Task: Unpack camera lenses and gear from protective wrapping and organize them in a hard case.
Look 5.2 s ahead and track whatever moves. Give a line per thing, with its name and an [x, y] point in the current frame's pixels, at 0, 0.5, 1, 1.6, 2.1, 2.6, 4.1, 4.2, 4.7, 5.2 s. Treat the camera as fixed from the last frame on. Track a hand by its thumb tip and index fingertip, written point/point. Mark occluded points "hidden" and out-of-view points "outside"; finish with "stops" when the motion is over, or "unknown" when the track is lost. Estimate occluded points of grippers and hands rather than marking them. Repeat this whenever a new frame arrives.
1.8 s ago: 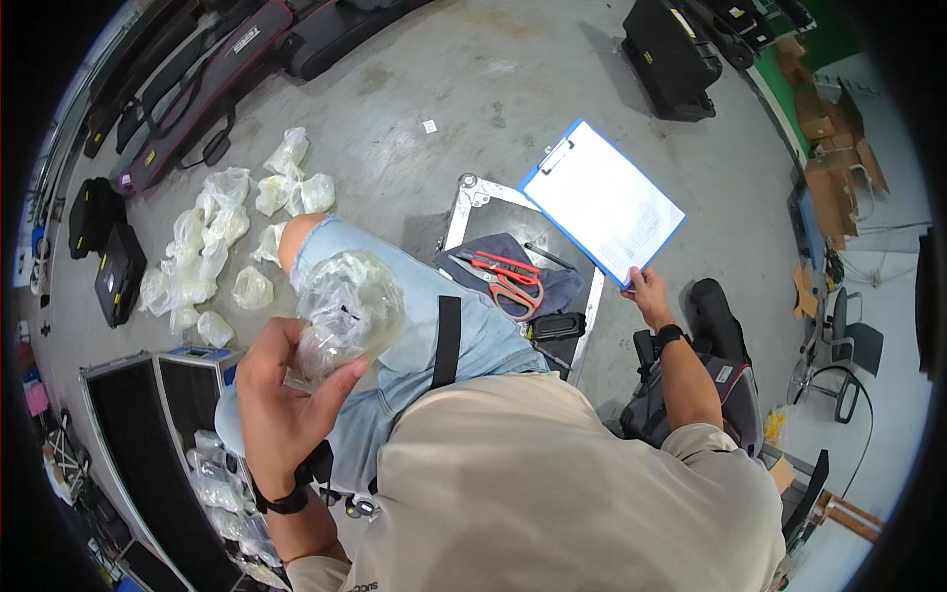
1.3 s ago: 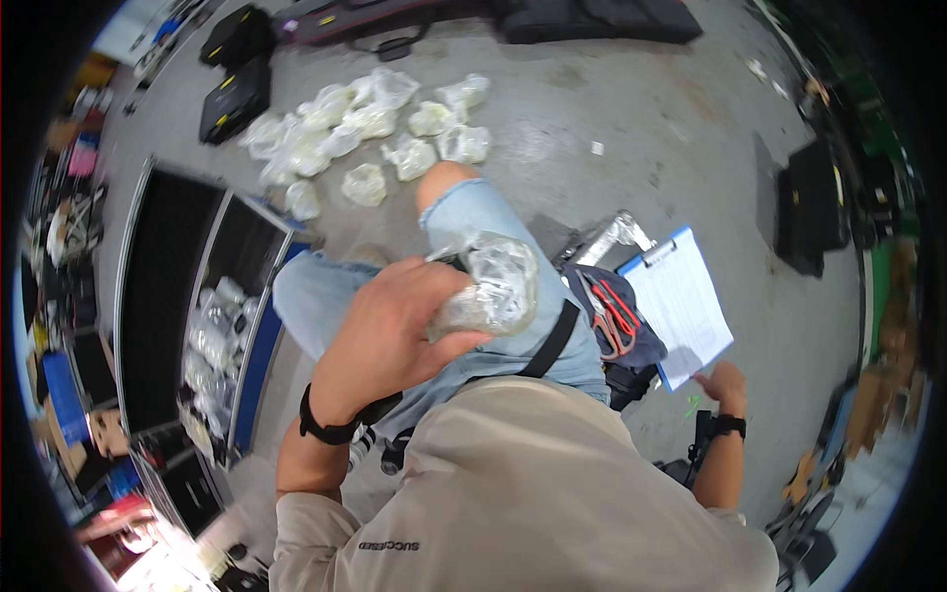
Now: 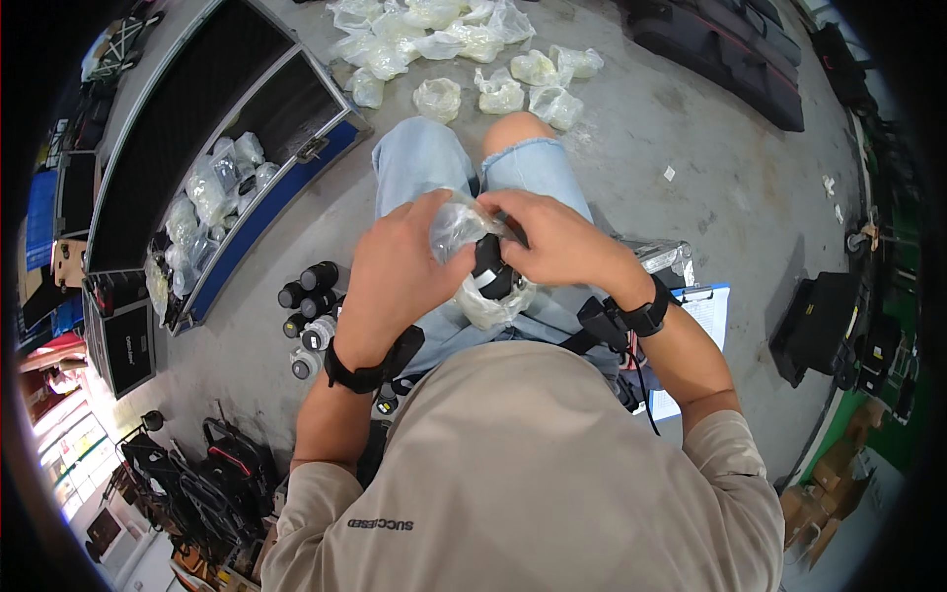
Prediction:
black camera lens: [493, 268] [487, 247] [484, 224] [467, 222] [480, 235] [473, 238] [477, 235] [477, 232] [477, 240] [475, 248]
clear plastic wrapping bag: [485, 269] [484, 241] [481, 239] [469, 234] [488, 242] [482, 242] stops
red and grey scissors: [629, 339] [629, 339] [629, 339] [629, 339] [629, 339] [624, 334] [563, 272] [560, 279] [536, 274] [528, 268]
left hand: [468, 254]/[446, 197] [468, 230]/[478, 165] [462, 184]/[475, 153] [446, 177]/[449, 160] [468, 192]/[479, 160] [464, 196]/[471, 166] [462, 205]/[453, 191] [465, 202]/[458, 190] [459, 211]/[455, 201] [462, 222]/[457, 214]
right hand: [502, 241]/[480, 199] [503, 226]/[495, 164] [506, 211]/[493, 159] [540, 179]/[530, 171] [638, 333]/[655, 321] [621, 346]/[632, 345] [582, 237]/[555, 316] [560, 259]/[559, 322] [546, 235]/[527, 314] [523, 242]/[524, 306]

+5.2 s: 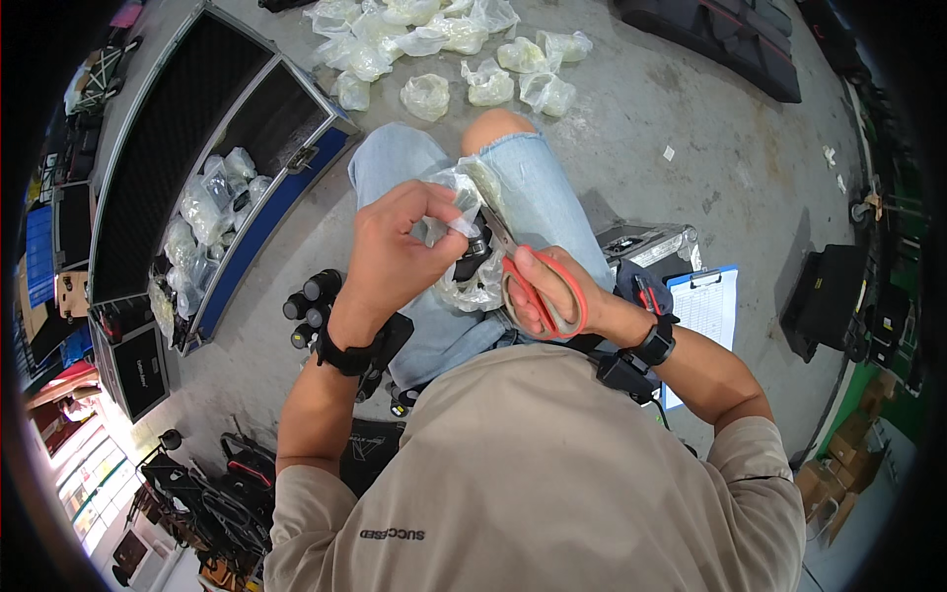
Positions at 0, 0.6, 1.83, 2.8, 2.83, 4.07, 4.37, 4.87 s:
black camera lens: [472, 253] [466, 250] [476, 249] [465, 236] [468, 236] [490, 268] [496, 274] [505, 296]
clear plastic wrapping bag: [472, 244] [466, 243] [477, 246] [469, 241] [473, 239] [486, 267] [493, 273] [501, 296]
red and grey scissors: [528, 272] [526, 265] [530, 252] [666, 283] [664, 295] hidden hidden hidden
left hand: [457, 227]/[450, 220] [437, 222]/[432, 217] [464, 224]/[462, 219] [466, 207]/[448, 159] [467, 205]/[453, 163] [460, 209]/[464, 205] [471, 236]/[482, 215] [459, 250]/[474, 235]
right hand: [522, 244]/[527, 308] [534, 246]/[538, 309] [553, 209]/[534, 295] [663, 286]/[678, 300] [657, 297]/[674, 307] [530, 245]/[504, 191] [542, 247]/[516, 197] [560, 266]/[513, 231]

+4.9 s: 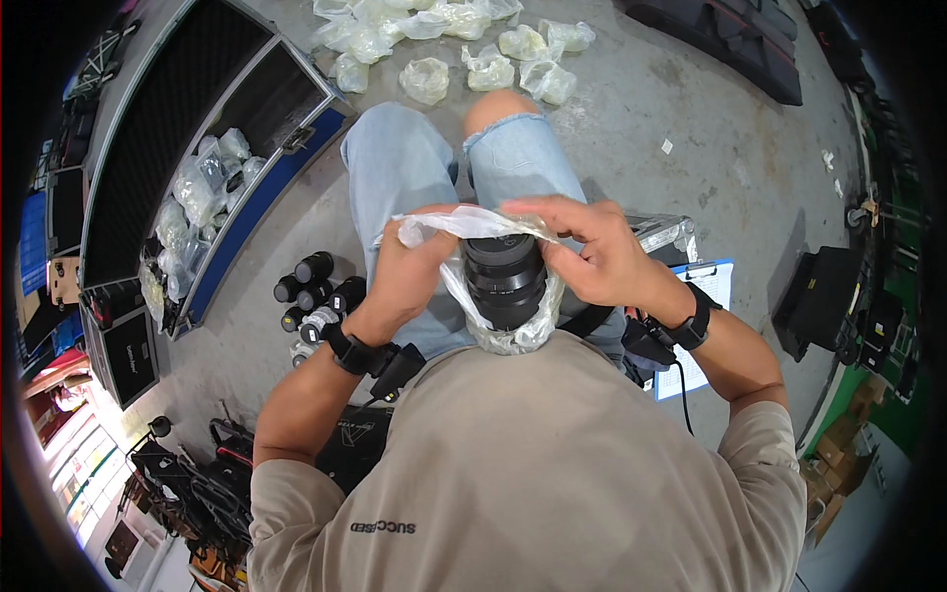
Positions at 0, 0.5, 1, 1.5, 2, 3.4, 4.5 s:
black camera lens: [505, 277] [511, 267] [489, 283] [419, 253] [265, 241] [395, 304] hidden
clear plastic wrapping bag: [500, 277] [501, 271] [540, 305] [526, 259] [593, 178] [710, 152] [639, 130]
left hand: [458, 228]/[474, 214] [476, 257]/[476, 192] [511, 326]/[491, 233] [452, 288]/[399, 202] [248, 251]/[251, 219] [405, 303]/[392, 293] [310, 79]/[299, 98]
right hand: [562, 248]/[516, 211] [535, 237]/[511, 208] [534, 260]/[501, 222] [541, 247]/[515, 215] [653, 120]/[626, 115] [710, 144]/[721, 138] [345, 118]/[339, 113]

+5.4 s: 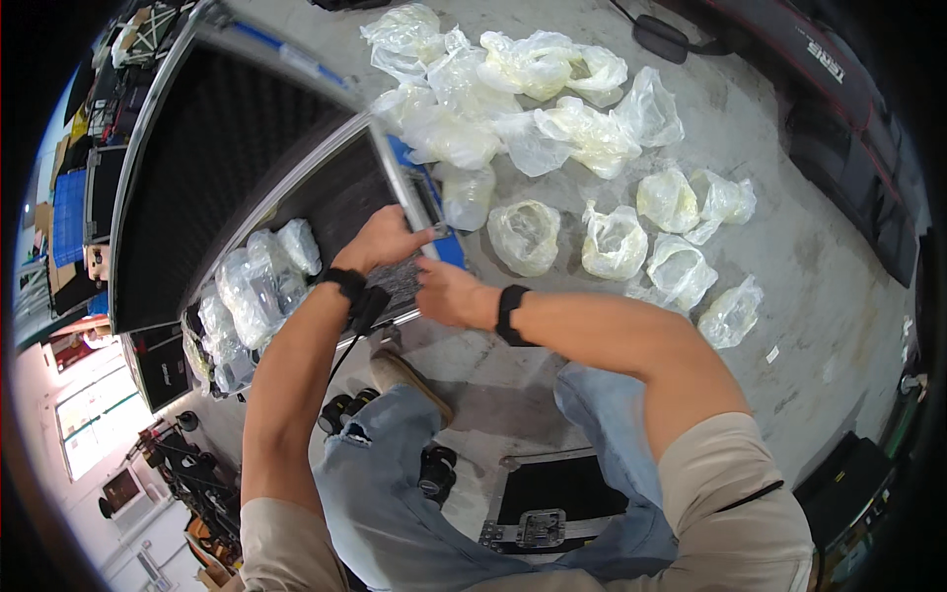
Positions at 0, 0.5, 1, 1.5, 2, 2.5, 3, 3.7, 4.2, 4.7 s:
long blue hard case with hinged lid: [311, 252] [450, 259] [522, 238] [532, 242] [527, 236] [555, 245] [537, 261] [536, 262] [528, 205] [491, 223]
left hand: [432, 234]/[423, 224] [695, 258]/[689, 217] [469, 361]/[448, 310] [453, 340]/[442, 302] [360, 333]/[363, 338] [363, 345]/[371, 336] [355, 355]/[366, 350] [358, 351]/[371, 349] [378, 336]/[388, 340] [396, 334]/[405, 332]
right hand: [438, 305]/[443, 305] [701, 283]/[699, 271] [725, 301]/[728, 285] [716, 292]/[724, 286] [734, 268]/[737, 244] [728, 186]/[740, 195] [738, 215]/[751, 229] [738, 218]/[754, 235] [720, 116]/[739, 126] [734, 125]/[752, 129]

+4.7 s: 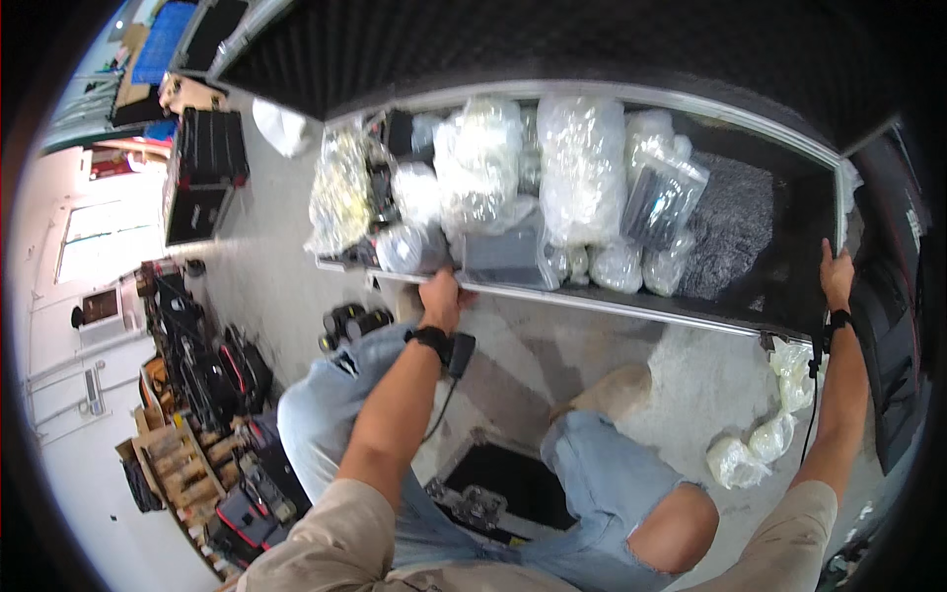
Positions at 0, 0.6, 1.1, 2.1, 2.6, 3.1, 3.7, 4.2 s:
long blue hard case with hinged lid: [584, 207] [584, 244] [599, 246] [592, 234] [592, 234] [592, 234] [592, 234] [583, 239]
left hand: [448, 266]/[456, 268] [426, 276]/[432, 280] [445, 260]/[406, 275] [490, 409]/[492, 364] [594, 231]/[528, 180] [556, 260]/[540, 228] [574, 129]/[561, 61] outside
right hand: [826, 236]/[838, 248] [811, 300]/[823, 314] [788, 359]/[805, 346] [684, 421]/[681, 398] [656, 386]/[666, 373] [678, 464]/[690, 449] [758, 377]/[750, 384] [753, 302]/[750, 299]

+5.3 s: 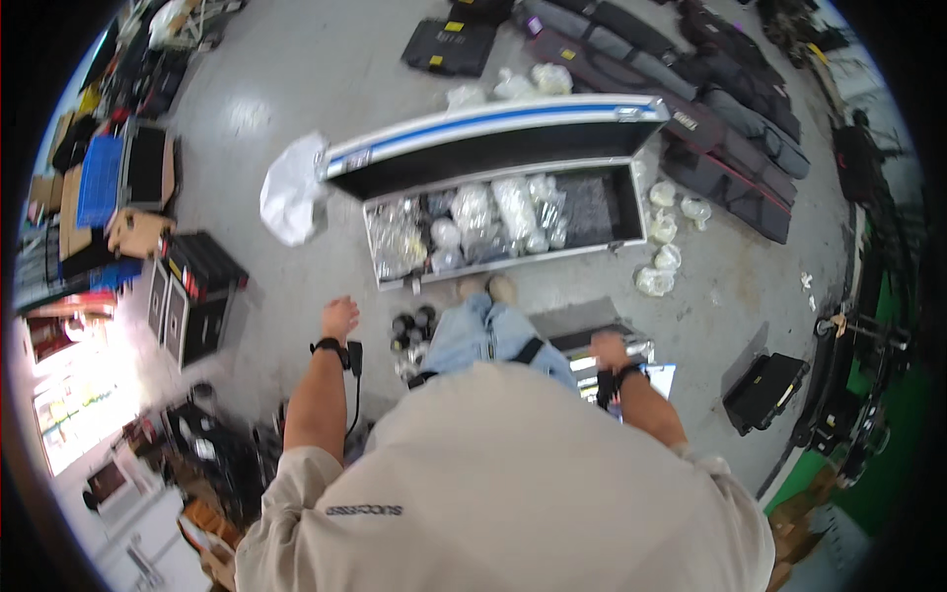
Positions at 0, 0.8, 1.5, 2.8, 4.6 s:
long blue hard case with hinged lid: [503, 219] [503, 219] [503, 219] [503, 219] [569, 199]
left hand: [354, 293]/[355, 294] [327, 383]/[330, 383] [279, 160]/[286, 161] [330, 139]/[318, 152] [491, 53]/[477, 63]
right hand: [594, 348]/[593, 350] [537, 297]/[536, 302] [441, 415]/[438, 417] [347, 217]/[341, 210] [454, 212]/[452, 204]

